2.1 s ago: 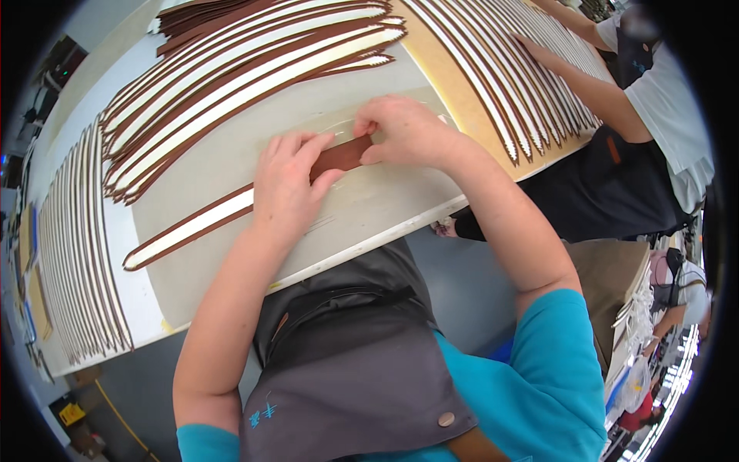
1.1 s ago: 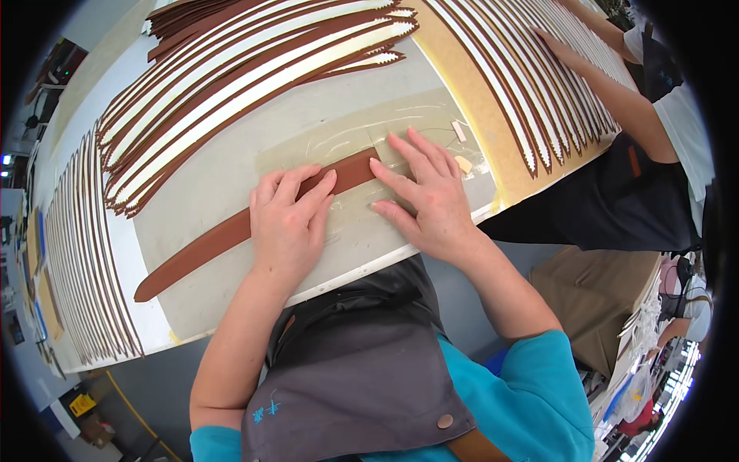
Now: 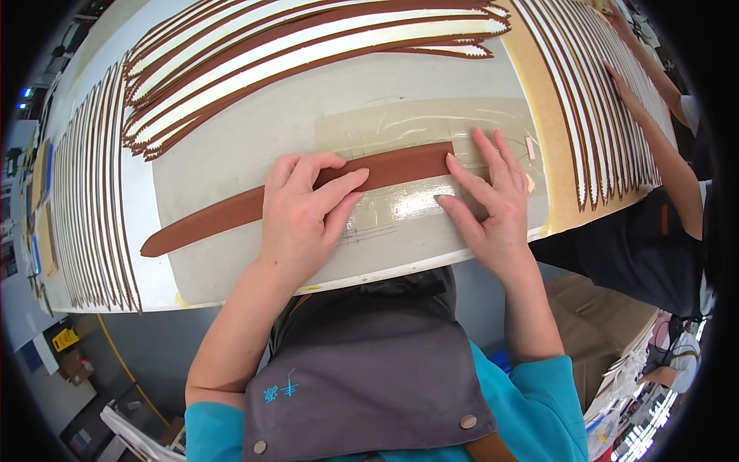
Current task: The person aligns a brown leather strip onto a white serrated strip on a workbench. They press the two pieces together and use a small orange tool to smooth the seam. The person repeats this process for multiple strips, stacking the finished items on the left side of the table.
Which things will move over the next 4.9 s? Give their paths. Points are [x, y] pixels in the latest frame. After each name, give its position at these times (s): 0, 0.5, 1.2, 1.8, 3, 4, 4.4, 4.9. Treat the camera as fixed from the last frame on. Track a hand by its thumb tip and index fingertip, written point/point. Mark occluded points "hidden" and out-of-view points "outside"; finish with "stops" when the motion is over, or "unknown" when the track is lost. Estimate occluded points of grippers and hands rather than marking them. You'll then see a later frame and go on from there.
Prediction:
brown leather strip with white backing: [303, 188] [307, 184] [311, 180] [309, 179] [285, 188] stops
small orange tool: [530, 182] [530, 182] [530, 182] [524, 175] [382, 142] [383, 144] [386, 179] [387, 181]
right hand: [444, 200]/[447, 162] [444, 203]/[447, 165] [439, 203]/[443, 163] [530, 179]/[538, 171] [385, 133]/[395, 130] [388, 134]/[398, 133] [395, 173]/[401, 173] [395, 175]/[399, 178]

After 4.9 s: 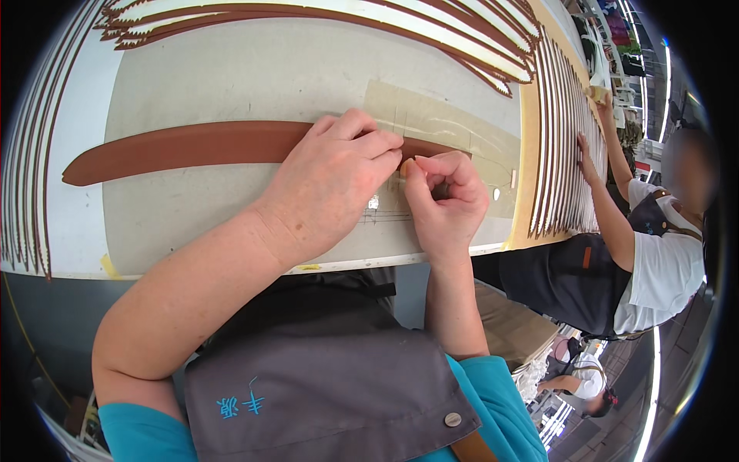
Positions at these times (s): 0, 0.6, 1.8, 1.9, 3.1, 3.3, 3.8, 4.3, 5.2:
small orange tool: [405, 167] [407, 165] [409, 133] [409, 133] [501, 202] [498, 200] [503, 206] hidden hidden
small white chalk piece: [497, 194] [497, 194] [497, 194] [497, 194] [497, 194] [497, 194] [497, 194] [497, 194] [485, 173]
right hand: [410, 164]/[417, 168] [408, 164]/[418, 169] [414, 130]/[424, 139] [414, 130]/[424, 139] [505, 199]/[506, 195] [501, 198]/[503, 195] [508, 203]/[514, 198] [509, 195]/[514, 193] [477, 175]/[481, 167]

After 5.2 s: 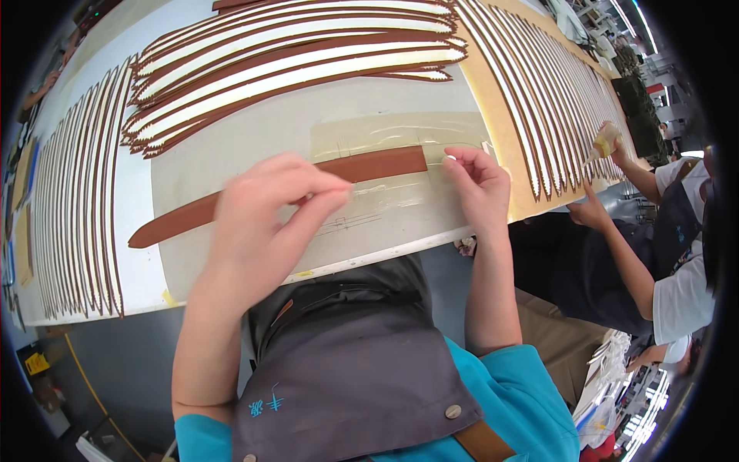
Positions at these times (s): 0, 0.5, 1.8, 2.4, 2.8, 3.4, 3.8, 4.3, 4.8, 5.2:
brown leather strip with white backing: [283, 182] [281, 181] [294, 171] [329, 172] [331, 172] [351, 165] [351, 170] [355, 171] [351, 170] [343, 177]
small white chalk piece: [449, 158] [453, 167] hidden [466, 172] [466, 172] [466, 172] [466, 172] [466, 172] [466, 172] hidden
left hand: [340, 205]/[346, 193] [375, 170]/[365, 151] [131, 206]/[132, 191] [166, 205]/[157, 190] [172, 204]/[165, 193] [390, 170]/[405, 156] [389, 175]/[407, 161] [388, 175]/[405, 161] [393, 174]/[407, 164] [392, 179]/[412, 164]
right hand: [445, 163]/[448, 154] [447, 171]/[451, 160] [407, 199]/[417, 162] [456, 183]/[470, 155] [458, 180]/[470, 155] [459, 178]/[470, 154] [459, 180]/[471, 156] [458, 180]/[469, 157] [460, 179]/[472, 156] [462, 163]/[473, 144]

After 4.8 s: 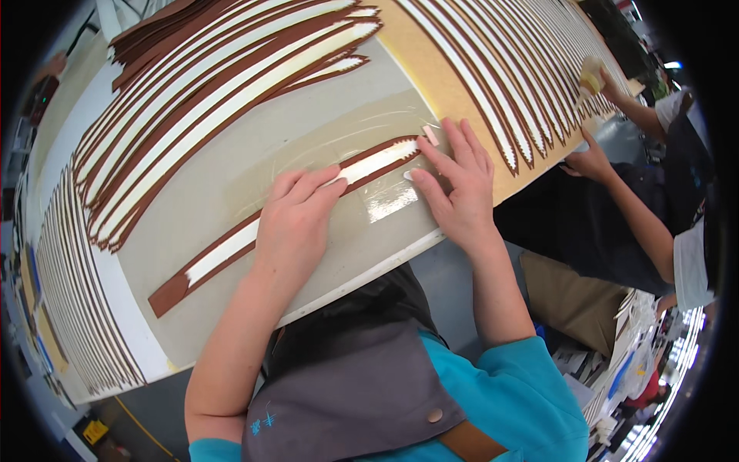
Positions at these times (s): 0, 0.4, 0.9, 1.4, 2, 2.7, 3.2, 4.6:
brown leather strip with white backing: [286, 206] [280, 216] [272, 217] [251, 233] [244, 235] stops
left hand: [326, 200]/[339, 184] [328, 204]/[346, 180] [338, 197]/[352, 177] [343, 192]/[330, 159] [333, 199]/[325, 166] [297, 218]/[298, 187] [299, 217]/[311, 199] [287, 221]/[303, 201]
right hand: [411, 175]/[420, 143] [409, 156]/[416, 130] [374, 173]/[367, 156] [362, 187]/[346, 172] [352, 199]/[345, 165] [346, 206]/[343, 164] [350, 211]/[335, 174] [359, 216]/[348, 180]

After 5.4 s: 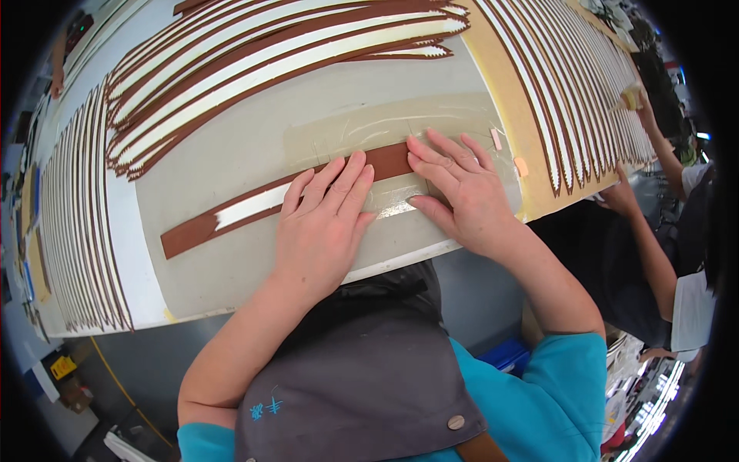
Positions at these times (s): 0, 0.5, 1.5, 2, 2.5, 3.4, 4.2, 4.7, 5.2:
brown leather strip with white backing: [284, 195] [283, 186] [285, 191] [283, 197] [286, 187] [291, 189] [289, 190] [300, 184] [278, 191]
small white chalk piece: hidden hidden hidden hidden hidden hidden hidden [474, 161] [461, 144]
left hand: [364, 214]/[366, 170] [373, 207]/[368, 170] [359, 176]/[358, 151] [360, 176]/[360, 152] [344, 187]/[359, 171] [342, 189]/[356, 174] [322, 212]/[338, 184] [319, 207]/[333, 180] [338, 209]/[344, 179]
right hand: [417, 199]/[415, 163] [426, 186]/[419, 154] [416, 165]/[416, 136] [415, 163]/[412, 137] [421, 179]/[418, 162] [409, 201]/[411, 156] [417, 196]/[417, 158] [501, 166]/[506, 153] [457, 151]/[465, 148]

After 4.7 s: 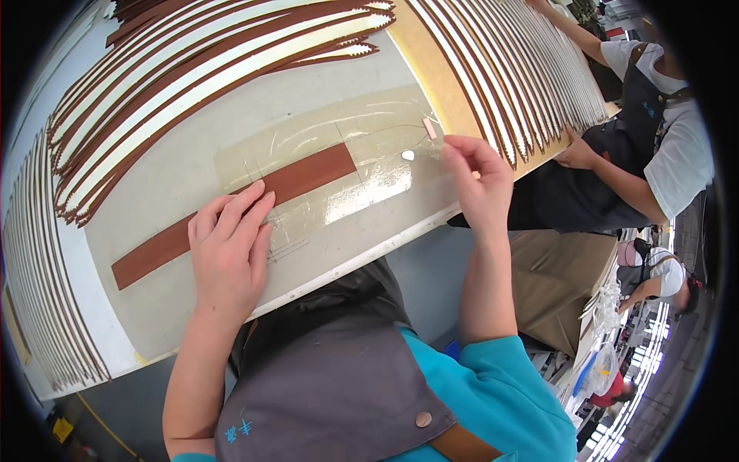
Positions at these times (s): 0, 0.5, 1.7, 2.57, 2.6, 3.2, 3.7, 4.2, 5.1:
brown leather strip with white backing: [236, 208] [216, 218] [213, 217] [214, 218] [213, 218] [216, 216] [201, 223] [213, 215] [217, 142]
small white chalk piece: [408, 155] [391, 140] [281, 167] [290, 192] [289, 192] [311, 189] [403, 182] stops
left hand: [258, 228]/[266, 198] [276, 226]/[277, 196] [274, 220]/[272, 198] [269, 221]/[272, 198] [268, 222]/[271, 198] [270, 221]/[272, 197] [124, 281]/[115, 263] [139, 272]/[128, 257] [152, 202]/[153, 184]
right hand: [437, 155]/[440, 141] [388, 148]/[396, 143] [284, 160]/[291, 157] [294, 186]/[299, 184] [294, 187]/[299, 185] [321, 182]/[326, 179] [391, 158]/[390, 135] [353, 151]/[356, 133] [404, 165]/[411, 151]

